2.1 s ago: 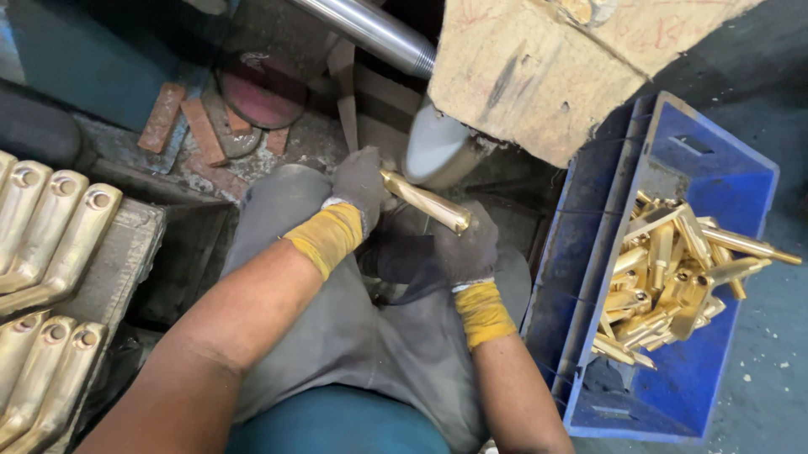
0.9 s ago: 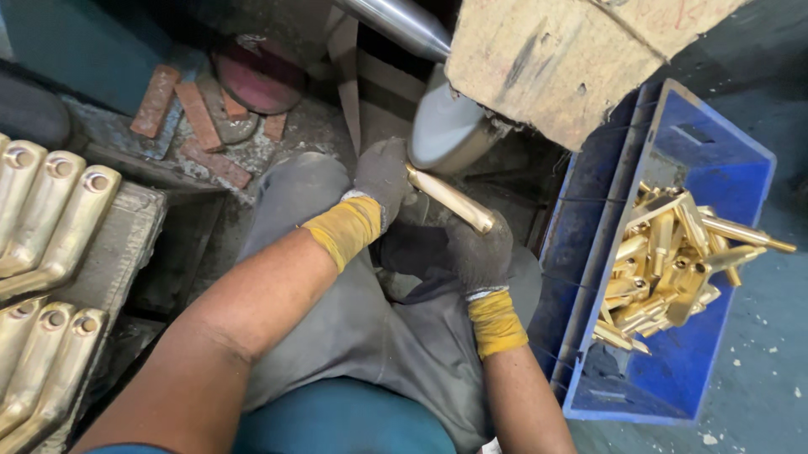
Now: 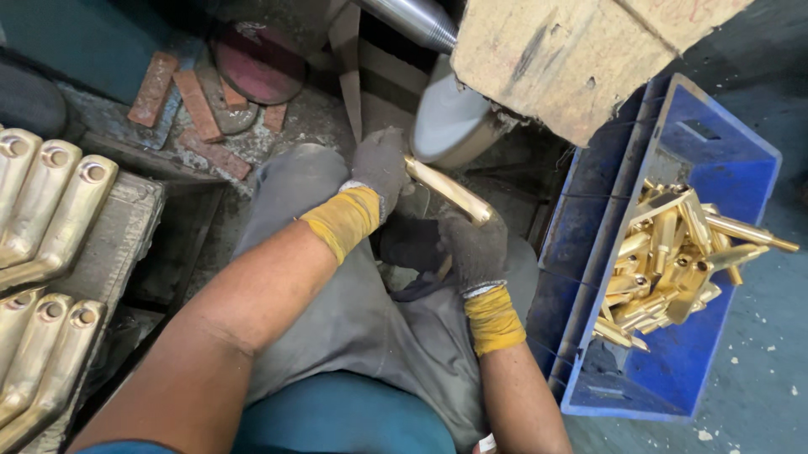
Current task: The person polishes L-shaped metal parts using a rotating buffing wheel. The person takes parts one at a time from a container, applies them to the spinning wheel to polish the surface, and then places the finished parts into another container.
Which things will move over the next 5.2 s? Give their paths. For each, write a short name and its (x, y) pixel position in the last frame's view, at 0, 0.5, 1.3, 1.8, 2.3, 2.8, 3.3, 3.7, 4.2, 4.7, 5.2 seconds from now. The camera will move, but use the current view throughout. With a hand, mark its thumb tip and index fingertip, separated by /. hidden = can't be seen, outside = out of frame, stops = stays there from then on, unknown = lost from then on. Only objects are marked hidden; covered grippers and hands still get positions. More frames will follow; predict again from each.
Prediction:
L-shaped brass part with threaded end: (452, 192) (457, 193) (450, 193) (424, 187) (447, 196) (447, 193) (437, 185) (457, 187) (436, 181) (453, 189) (466, 198)
left hand: (396, 129)/(406, 134) (398, 132)/(410, 139) (391, 129)/(401, 138) (364, 124)/(376, 133) (391, 132)/(402, 142) (390, 131)/(403, 144) (379, 123)/(391, 136) (397, 126)/(408, 135) (377, 122)/(388, 132) (396, 125)/(406, 138) (417, 129)/(423, 143)
right hand: (449, 214)/(447, 198) (452, 218)/(448, 208) (439, 220)/(438, 207) (413, 215)/(415, 201) (445, 225)/(438, 211) (442, 227)/(437, 211) (435, 220)/(431, 204) (456, 219)/(446, 212) (442, 210)/(433, 199) (459, 214)/(444, 210) (479, 219)/(463, 218)

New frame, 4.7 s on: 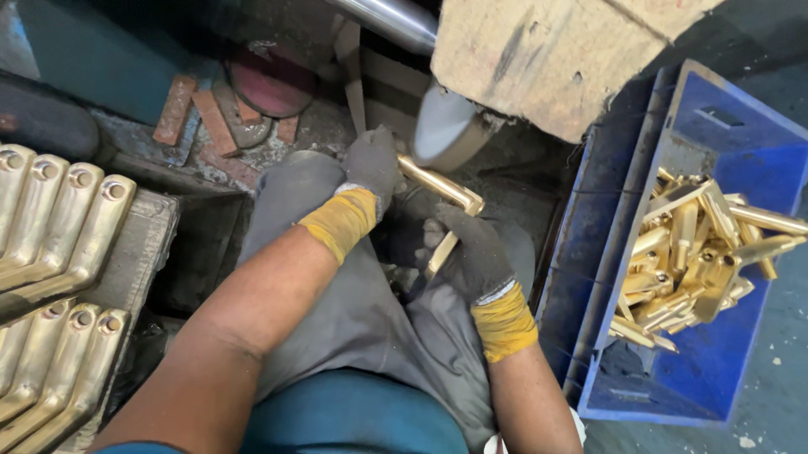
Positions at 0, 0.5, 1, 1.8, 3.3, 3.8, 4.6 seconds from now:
L-shaped brass part with threaded end: (444, 187) (459, 195) (439, 180) (410, 163) (455, 270) (462, 201) (456, 195)
left hand: (385, 127)/(397, 139) (406, 129)/(415, 143) (385, 118)/(396, 130) (345, 113)/(358, 119) (463, 184)/(462, 187) (406, 151)/(414, 166) (401, 138)/(403, 143)
right hand: (448, 211)/(435, 208) (470, 215)/(454, 215) (450, 203)/(435, 198) (426, 184)/(410, 181) (457, 306)/(478, 293) (477, 206)/(494, 194) (470, 221)/(464, 223)

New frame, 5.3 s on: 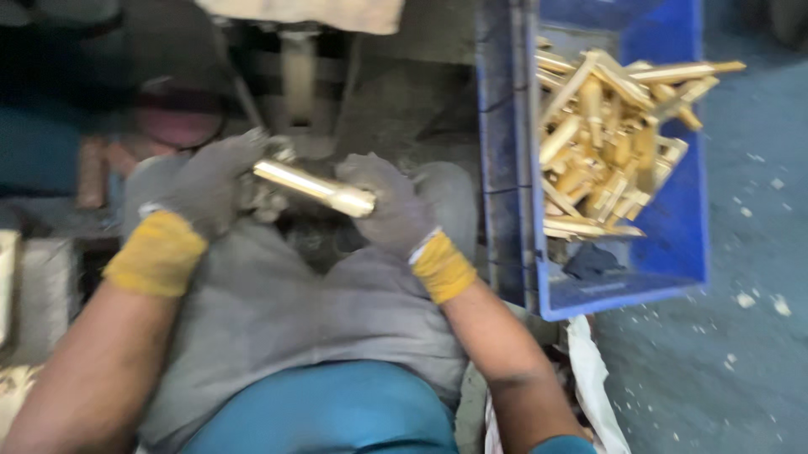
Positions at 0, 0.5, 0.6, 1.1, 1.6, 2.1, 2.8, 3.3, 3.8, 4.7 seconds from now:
L-shaped brass part with threaded end: (319, 189) (314, 185) (314, 181) (315, 164) (312, 156) (307, 159) (298, 183) (293, 191) (299, 174) (275, 140)
left hand: (259, 130)/(284, 153) (261, 143)/(276, 156) (262, 139)/(278, 151) (264, 128)/(276, 150) (257, 124)/(267, 143) (252, 131)/(269, 139) (253, 154)/(260, 167) (254, 160)/(259, 169) (260, 157)/(260, 155) (228, 118)/(245, 134)
right hand: (340, 199)/(340, 180) (545, 242)/(549, 237) (547, 274)/(550, 274) (532, 288)/(536, 283) (528, 285)/(531, 276) (528, 276)/(529, 260) (504, 260)/(506, 246) (505, 255)/(504, 247) (511, 249)/(510, 232) (285, 154)/(304, 102)

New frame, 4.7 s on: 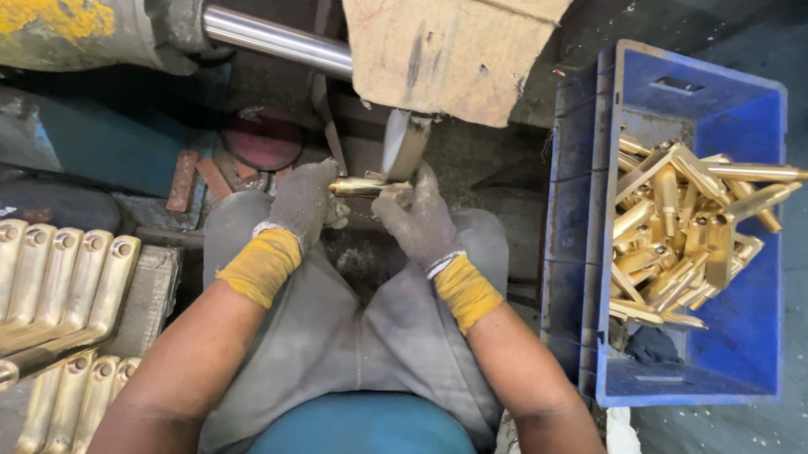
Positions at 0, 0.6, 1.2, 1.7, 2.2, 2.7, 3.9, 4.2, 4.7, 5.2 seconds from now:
L-shaped brass part with threaded end: (366, 187) (377, 188) (377, 204) (365, 227) (355, 203) (357, 195) (361, 189) (367, 186) stops
left hand: (331, 165)/(341, 179) (336, 162)/(343, 179) (328, 172)/(337, 186) (319, 222)/(315, 218) (320, 204)/(317, 197) (321, 176)/(323, 178) (328, 150)/(342, 170) (332, 155)/(341, 168) (346, 145)/(355, 165) (337, 164)/(338, 168)
right hand: (378, 203)/(400, 159) (458, 172)/(467, 164) (595, 326)/(599, 321) (393, 247)/(396, 225) (342, 206)/(326, 198) (340, 197)/(334, 181) (349, 195)/(343, 186) (354, 195)/(347, 188) (356, 201)/(354, 188) (347, 206)/(338, 191)

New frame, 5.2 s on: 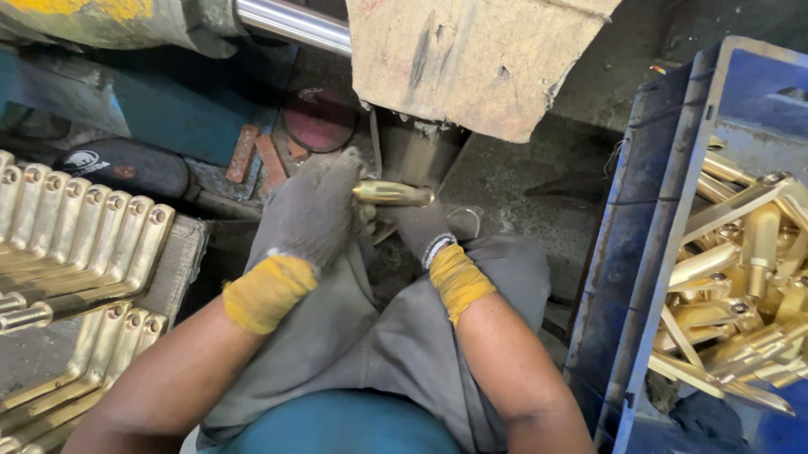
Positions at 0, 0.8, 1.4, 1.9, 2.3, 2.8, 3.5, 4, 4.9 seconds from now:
L-shaped brass part with threaded end: (396, 194) (391, 194) (383, 196) (393, 191) (407, 192) (395, 194) (406, 194) (387, 194) (417, 199)
left hand: (352, 175)/(355, 178) (348, 173)/(350, 170) (335, 183)/(344, 167) (343, 182)/(355, 162) (358, 183)/(369, 159) (348, 188)/(356, 163) (357, 159)/(369, 178) (331, 179)/(340, 198) (365, 161)/(372, 174)
right hand: (375, 211)/(369, 194) (383, 217)/(374, 199) (385, 217)/(380, 201) (392, 217)/(385, 206) (401, 216)/(398, 211) (397, 214)/(398, 220) (436, 187)/(404, 206) (443, 149)/(389, 184) (482, 150)/(411, 192)

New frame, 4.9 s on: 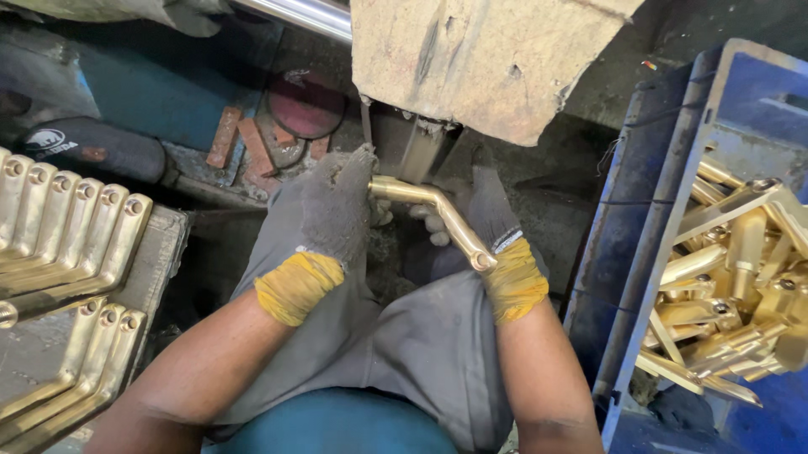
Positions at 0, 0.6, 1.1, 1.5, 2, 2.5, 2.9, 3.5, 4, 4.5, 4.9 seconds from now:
L-shaped brass part with threaded end: (415, 194) (431, 223) (466, 361) (471, 348) (441, 322) (429, 360) (416, 287) (447, 218) (447, 218) (445, 216) (433, 218)
left hand: (365, 154)/(372, 168) (371, 181)/(384, 193) (249, 262)/(207, 206) (280, 297)/(231, 229) (341, 219)/(372, 204) (412, 259)/(462, 236) (361, 201)/(390, 215) (385, 164)/(392, 178) (382, 168)/(388, 166) (379, 166)/(381, 154) (375, 167)/(377, 153)
right hand: (483, 146)/(407, 185) (462, 297)/(444, 259) (364, 439)/(377, 433) (373, 394)/(377, 390) (400, 377)/(395, 349) (387, 379)/(380, 365) (412, 346)/(420, 325) (464, 226)/(477, 203) (464, 212)/(472, 201) (450, 250)/(457, 233) (445, 280)/(443, 260)

